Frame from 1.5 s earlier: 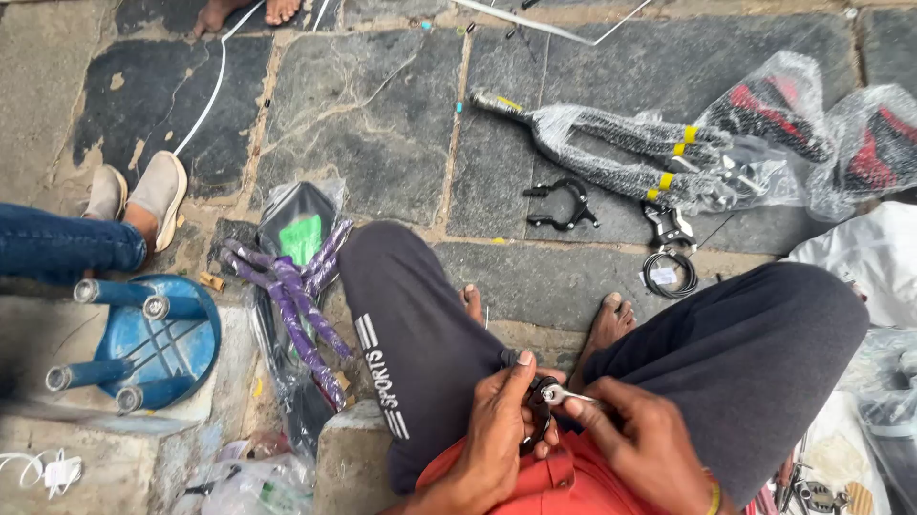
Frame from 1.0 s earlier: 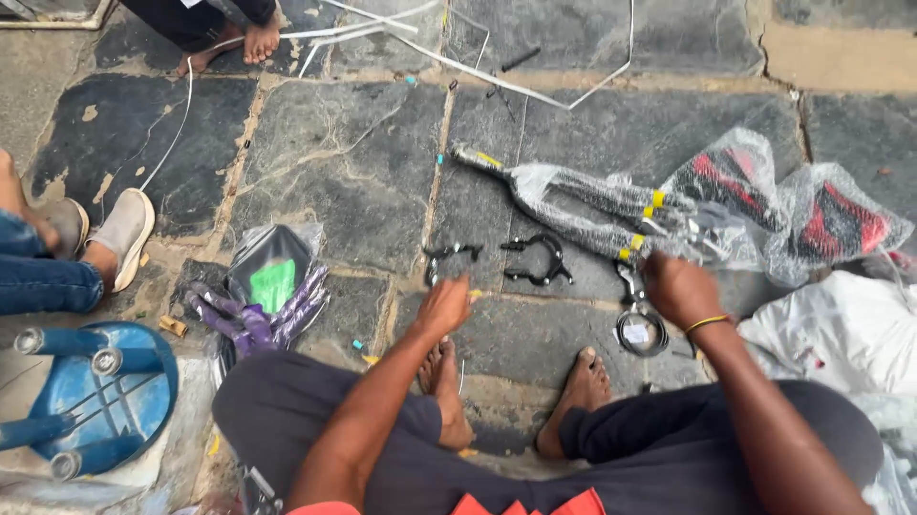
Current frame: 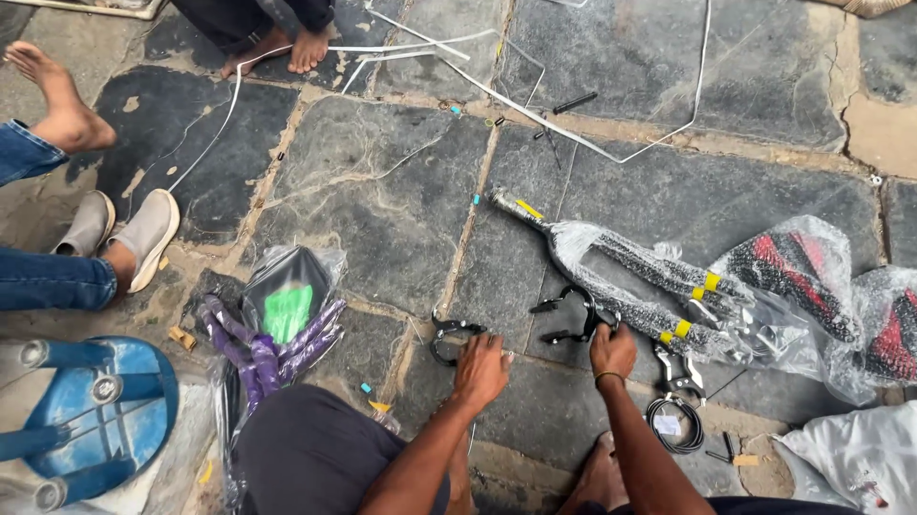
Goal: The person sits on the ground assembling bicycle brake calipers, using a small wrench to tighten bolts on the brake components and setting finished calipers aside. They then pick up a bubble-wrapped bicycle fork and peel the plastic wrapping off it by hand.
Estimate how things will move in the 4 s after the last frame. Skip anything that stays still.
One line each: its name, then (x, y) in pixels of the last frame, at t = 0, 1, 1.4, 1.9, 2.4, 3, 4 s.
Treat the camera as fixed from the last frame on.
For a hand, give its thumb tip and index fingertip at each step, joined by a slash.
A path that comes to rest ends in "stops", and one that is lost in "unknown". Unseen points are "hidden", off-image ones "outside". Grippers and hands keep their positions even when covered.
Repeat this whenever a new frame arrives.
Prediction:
black brake caliper: (580, 315) outside outside outside outside outside outside
left hand: (507, 362)/(496, 343) outside/(537, 473) outside outside outside outside outside
right hand: (599, 324)/(605, 332) outside outside outside outside outside outside/(600, 486)

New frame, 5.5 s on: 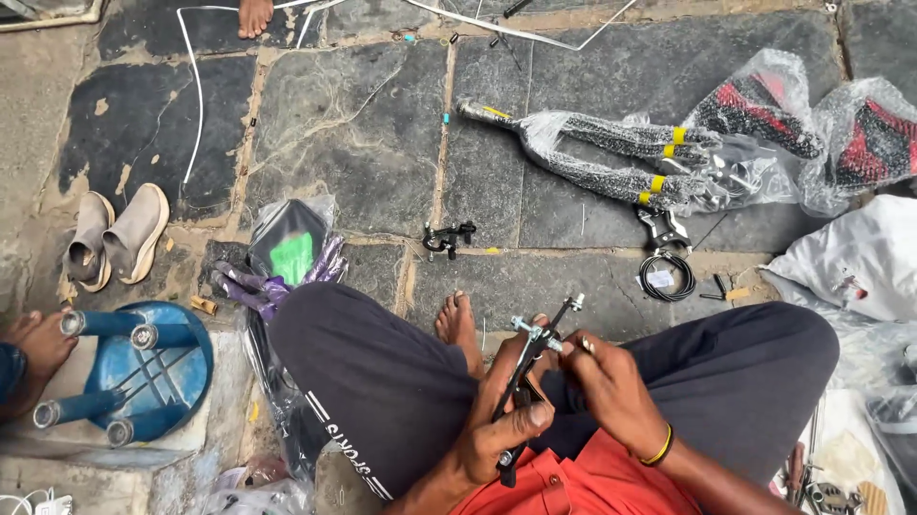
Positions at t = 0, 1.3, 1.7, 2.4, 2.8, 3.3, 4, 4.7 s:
black brake caliper: (527, 365) (527, 367) (527, 360) (544, 383) (554, 382) (559, 378) (554, 373) (532, 343)
small silver wrench: (586, 345) (622, 325) (587, 352) (602, 347) (606, 346) (610, 345) (595, 354) (587, 360)
left hand: (541, 403)/(537, 320) (539, 415)/(544, 324) (539, 390)/(547, 329) (553, 434)/(571, 337) (576, 420)/(589, 342) (571, 431)/(586, 338) (566, 420)/(577, 327) (539, 455)/(517, 296)
right hand: (566, 356)/(571, 362) (597, 327)/(605, 348) (581, 363)/(605, 369) (645, 363)/(603, 342) (660, 353)/(616, 331) (637, 343)/(618, 323) (598, 364)/(605, 349) (613, 303)/(575, 328)

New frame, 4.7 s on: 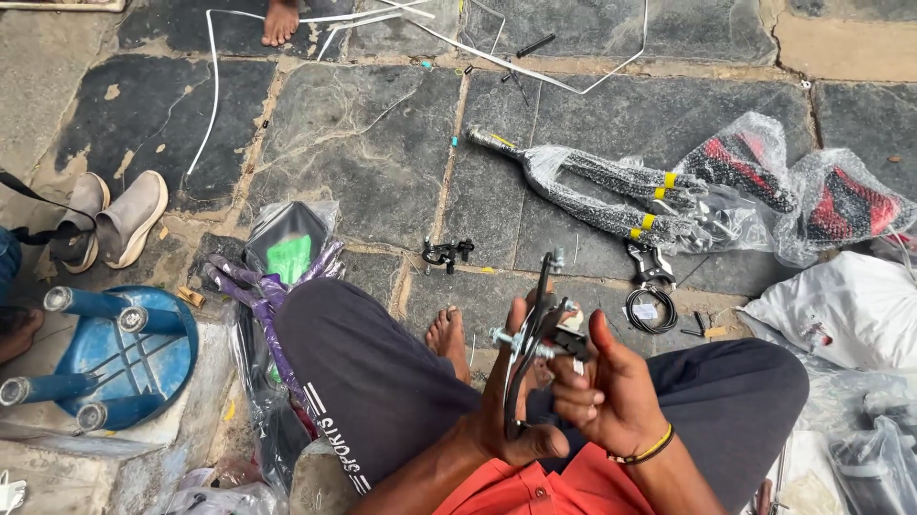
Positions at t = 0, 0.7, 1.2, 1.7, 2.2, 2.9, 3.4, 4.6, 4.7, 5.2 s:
black brake caliper: (530, 343) (529, 351) (538, 360) (529, 396) (525, 422) (533, 446) (534, 444) (534, 451) (534, 453) (532, 442)
small silver wrench: (577, 366) (570, 330) (561, 344) (553, 375) (544, 411) (567, 420) (577, 397) (566, 425) (565, 433) (581, 415)
left hand: (538, 444)/(521, 295) (519, 319)/(549, 305) (539, 335)/(555, 343) (563, 436)/(561, 397) (560, 461)/(549, 427) (514, 390)/(555, 417) (507, 396)/(552, 415) (510, 402)/(561, 432) (511, 406)/(558, 435) (510, 401)/(552, 417)
right hand: (606, 313)/(568, 334) (583, 343)/(578, 335) (572, 363)/(564, 363) (612, 400)/(566, 388) (581, 430)/(546, 396) (566, 438)/(560, 419) (593, 413)/(588, 399) (605, 424)/(567, 408) (602, 425)/(561, 414) (597, 432)/(589, 422)

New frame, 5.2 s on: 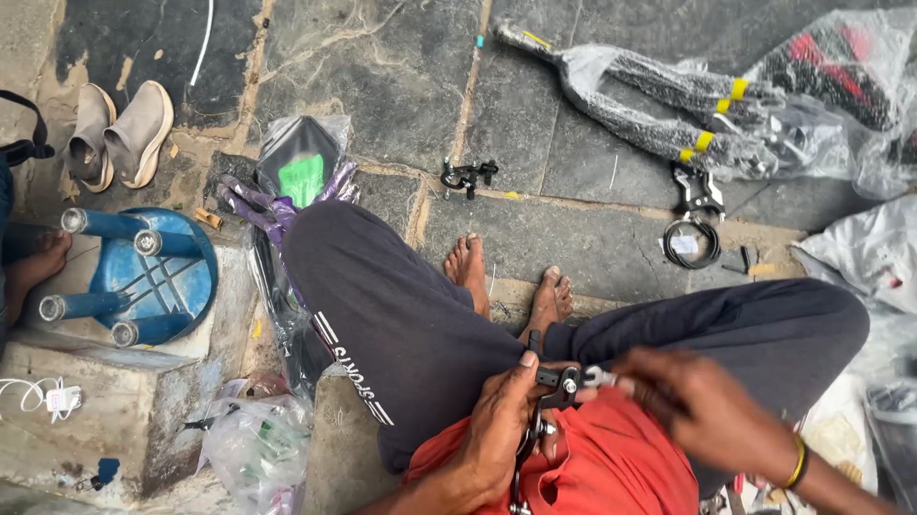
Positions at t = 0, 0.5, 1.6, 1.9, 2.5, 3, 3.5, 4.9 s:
black brake caliper: (547, 401) (545, 382) (558, 334) (541, 322) (538, 384) (551, 401) (556, 396) (555, 389)
small silver wrench: (602, 378) (587, 365) (584, 317) (645, 304) (563, 381) (574, 374) hidden (576, 361)
left hand: (525, 359)/(570, 375) (536, 329)/(576, 366) (534, 282)/(572, 296) (502, 271)/(557, 284) (527, 348)/(537, 303) (543, 343)/(542, 307) (541, 359)/(566, 365) (531, 329)/(564, 355)
right hand: (619, 397)/(610, 385) (605, 377)/(602, 366) (592, 332)/(611, 329) (621, 312)/(619, 303) (545, 403)/(549, 362) (591, 391)/(582, 400) (592, 384)/(590, 361) (573, 376)/(574, 363)

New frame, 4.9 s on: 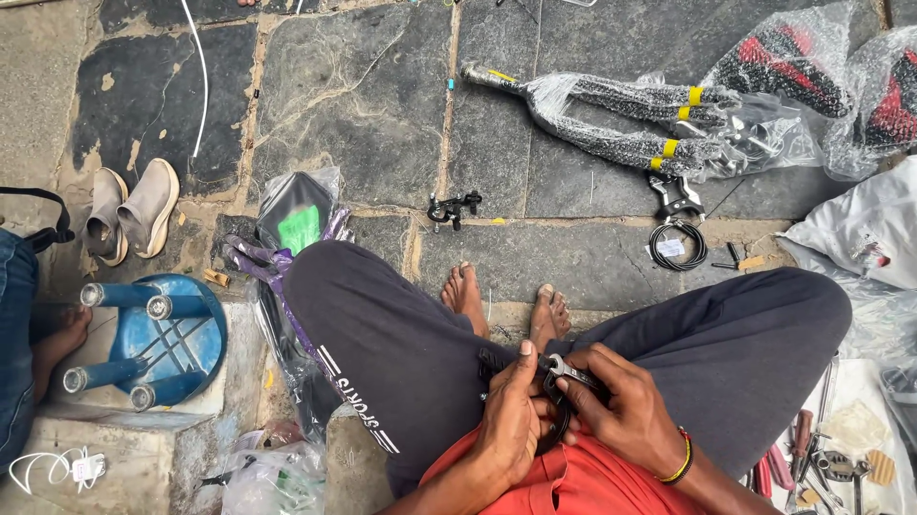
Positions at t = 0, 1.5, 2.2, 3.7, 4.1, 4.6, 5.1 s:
black brake caliper: (550, 401) (556, 409) (559, 408) (549, 410) (542, 378) (426, 209) (432, 220)
small silver wrench: (566, 370) (570, 380) (597, 379) (583, 383) (665, 337) (639, 265) (627, 232)
left hand: (520, 343)/(557, 365) (524, 350)/(571, 377) (539, 359)/(578, 379) (536, 355)/(570, 378) (547, 334)/(564, 347) (455, 247)/(454, 243) (529, 219)/(523, 199)
right hand: (563, 385)/(564, 373) (614, 370)/(583, 373) (617, 379)/(616, 372) (576, 390)/(606, 386) (647, 344)/(667, 360) (671, 201)/(679, 210) (631, 242)/(624, 232)

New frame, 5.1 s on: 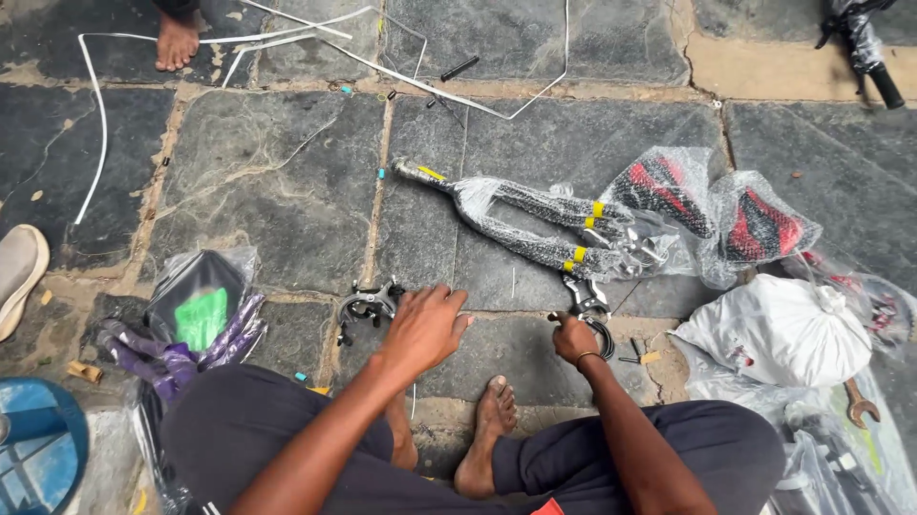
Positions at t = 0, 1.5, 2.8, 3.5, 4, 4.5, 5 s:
small silver wrench: (555, 318) hidden (511, 371) hidden hidden hidden (466, 369)
clear plastic bag of dark parts: (666, 246) (692, 272) (479, 380) (462, 393) (459, 402) (455, 391) (452, 401)
left hand: (467, 321)/(462, 299) (459, 314)/(454, 262) (466, 389)/(465, 391) (446, 382)/(440, 386) (441, 390)/(436, 394) (428, 373)/(429, 376) (434, 372)/(439, 371)
right hand: (559, 328)/(552, 317) (744, 275)/(756, 259) (506, 385)/(510, 374) (464, 398)/(464, 390) (467, 384)/(474, 382) (465, 415)/(476, 414) (464, 382)/(458, 373)

